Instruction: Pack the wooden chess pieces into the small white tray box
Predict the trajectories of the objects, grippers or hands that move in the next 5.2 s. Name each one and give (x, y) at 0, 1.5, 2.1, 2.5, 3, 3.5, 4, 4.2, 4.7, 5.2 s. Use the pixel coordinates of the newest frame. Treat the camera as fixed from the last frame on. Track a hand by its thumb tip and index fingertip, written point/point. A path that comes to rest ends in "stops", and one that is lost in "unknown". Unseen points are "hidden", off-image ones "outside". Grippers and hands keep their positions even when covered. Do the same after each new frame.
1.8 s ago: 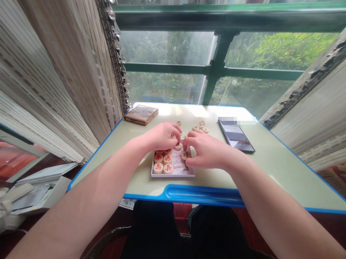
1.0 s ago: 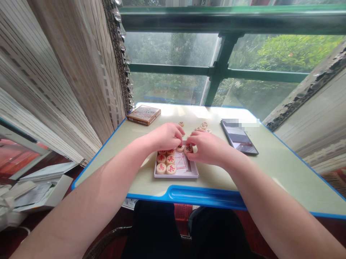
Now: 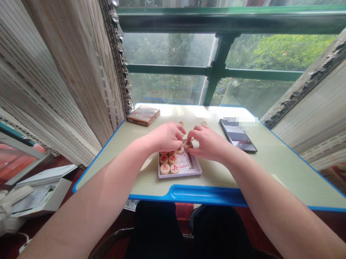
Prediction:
round wooden chess piece: (181, 150) (185, 153) (190, 160) (190, 160) (190, 160) (190, 160) (190, 160) (186, 162) (178, 156) (178, 157)
round wooden chess piece: hidden hidden (192, 134) (194, 131) (188, 143) (188, 149) (187, 147) (187, 149) (186, 158) (188, 166)
left hand: (179, 142)/(180, 149) (174, 147)/(185, 154) (180, 139)/(190, 143) (179, 134)/(175, 137) (166, 140)/(156, 145) (164, 142)/(156, 144) (167, 132)/(158, 137) (171, 128)/(161, 135) (174, 123)/(165, 134) (176, 122)/(166, 134)
right hand: (189, 148)/(188, 143) (204, 131)/(200, 132) (197, 137)/(189, 136) (193, 132)/(194, 133) (189, 144)/(189, 141) (190, 151)/(188, 147) (187, 154)/(183, 149) (185, 158)/(182, 152) (187, 163)/(188, 161) (180, 157)/(179, 157)

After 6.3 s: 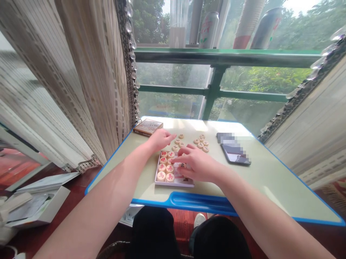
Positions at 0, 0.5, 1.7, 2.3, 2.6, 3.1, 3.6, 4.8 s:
round wooden chess piece: (177, 166) (176, 168) hidden (185, 166) stops
left hand: (177, 134)/(168, 144) (178, 135)/(168, 144) (178, 134)/(168, 144) (187, 142)/(173, 148) (181, 146)/(177, 150) (180, 162)/(182, 166) (182, 164)/(180, 168) (181, 163)/(175, 168)
right hand: (179, 168)/(171, 164) (174, 162)/(171, 164) (177, 159)/(174, 163) (190, 166)/(183, 170) (192, 165)/(188, 170) (192, 166)/(189, 171) (194, 166)/(188, 171) (190, 162)/(190, 170)

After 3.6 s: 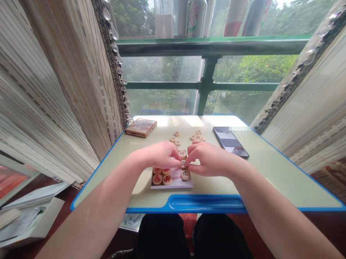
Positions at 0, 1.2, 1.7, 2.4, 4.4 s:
round wooden chess piece: (185, 175) (185, 175) (185, 175) (184, 170) (183, 163)
left hand: (179, 164)/(177, 169) (177, 164)/(171, 169) (177, 164)/(172, 169) (172, 160)/(167, 162) (175, 149)/(174, 153)
right hand: (192, 164)/(186, 171) (187, 161)/(188, 169) (186, 161)/(186, 167) (187, 176)/(186, 173) (193, 138)/(192, 140)

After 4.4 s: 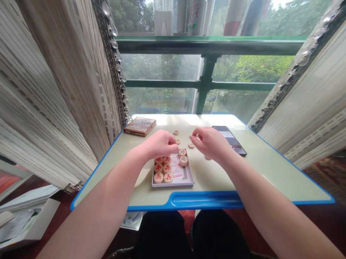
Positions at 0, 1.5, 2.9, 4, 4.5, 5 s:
left hand: (175, 148)/(174, 151) (164, 119)/(175, 124) (171, 122)/(182, 135) (179, 131)/(177, 133) (185, 140)/(185, 133) (184, 144)/(185, 139)
right hand: (193, 137)/(192, 138) (193, 139)/(188, 135) (186, 140)/(184, 141) (185, 136)/(185, 134) (187, 136)/(195, 135) (188, 136)/(193, 135)

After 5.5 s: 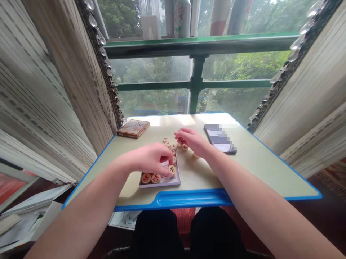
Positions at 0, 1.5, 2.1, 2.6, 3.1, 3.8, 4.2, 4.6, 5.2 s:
left hand: (171, 175)/(170, 167) (170, 172)/(159, 173) (169, 168)/(157, 170) (172, 169)/(159, 169) (172, 168)/(158, 167) (163, 134)/(162, 135) (163, 134)/(163, 137) (163, 135)/(163, 137) (163, 137)/(163, 140)
right hand: (174, 133)/(177, 138) (171, 162)/(168, 163) (177, 149)/(170, 152) (178, 139)/(177, 143) (188, 129)/(187, 136) (187, 139)/(187, 138) (187, 136)/(184, 132) (181, 134)/(178, 132) (187, 134)/(180, 134)

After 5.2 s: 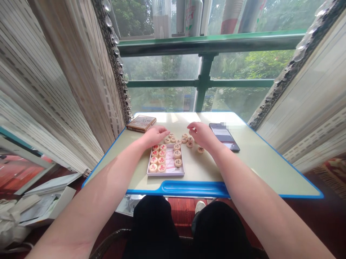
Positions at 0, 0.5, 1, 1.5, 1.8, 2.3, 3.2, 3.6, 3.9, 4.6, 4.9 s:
round wooden chess piece: hidden (190, 133) (181, 134) (179, 129) (177, 130) (178, 159) stops
left hand: (170, 131)/(169, 135) (171, 132)/(169, 135) (179, 139)/(178, 134) (178, 133)/(179, 128) (179, 134)/(178, 129) (177, 163)/(175, 157) (173, 161)/(168, 162) (169, 157)/(170, 159) (171, 155)/(172, 157) (170, 135)/(169, 138) (173, 136)/(172, 139)
right hand: (192, 130)/(186, 129) (188, 132)/(185, 129) (180, 131)/(184, 130) (181, 131)/(187, 127) (183, 125)/(188, 126) (190, 118)/(193, 122) (192, 118)/(194, 122) (192, 119)/(194, 122) (192, 118)/(194, 122) (196, 141)/(200, 142) (201, 154)/(202, 150)

